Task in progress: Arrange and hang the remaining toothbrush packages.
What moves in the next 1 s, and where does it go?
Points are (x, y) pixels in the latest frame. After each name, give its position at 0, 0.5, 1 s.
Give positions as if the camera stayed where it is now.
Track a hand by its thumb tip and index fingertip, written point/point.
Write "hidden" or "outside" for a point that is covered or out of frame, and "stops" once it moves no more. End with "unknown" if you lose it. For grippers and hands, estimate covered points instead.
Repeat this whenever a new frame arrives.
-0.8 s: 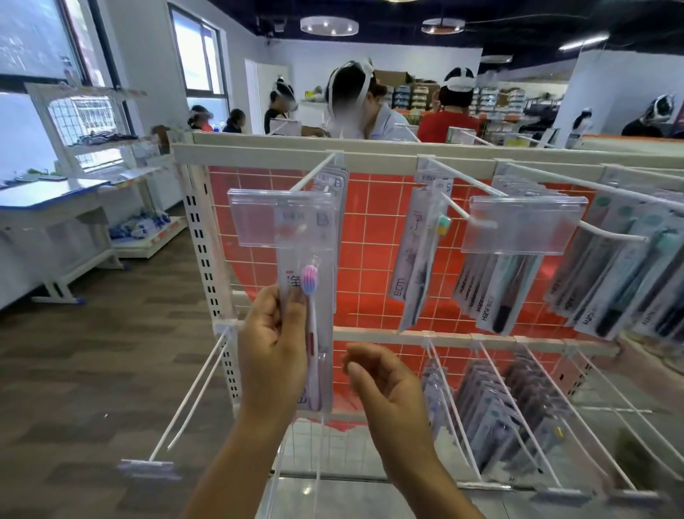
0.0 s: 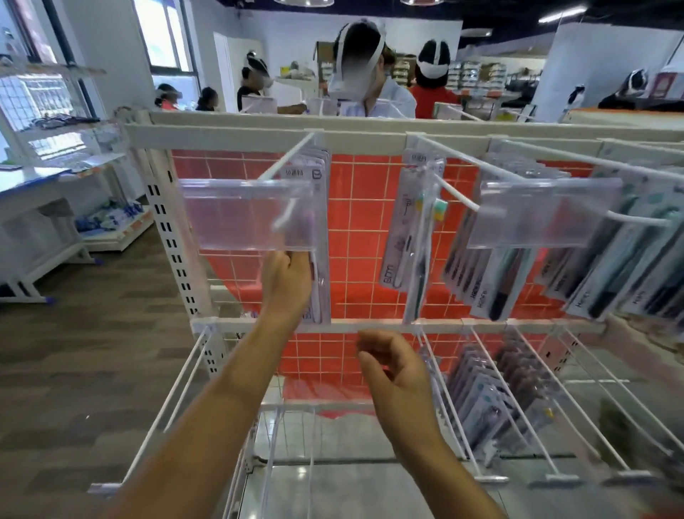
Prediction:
left hand: (306, 219)/(316, 262) (307, 234)/(311, 246) (305, 304)/(282, 290)
right hand: (359, 353)/(353, 336) (410, 369)/(403, 356) (447, 436)/(439, 427)

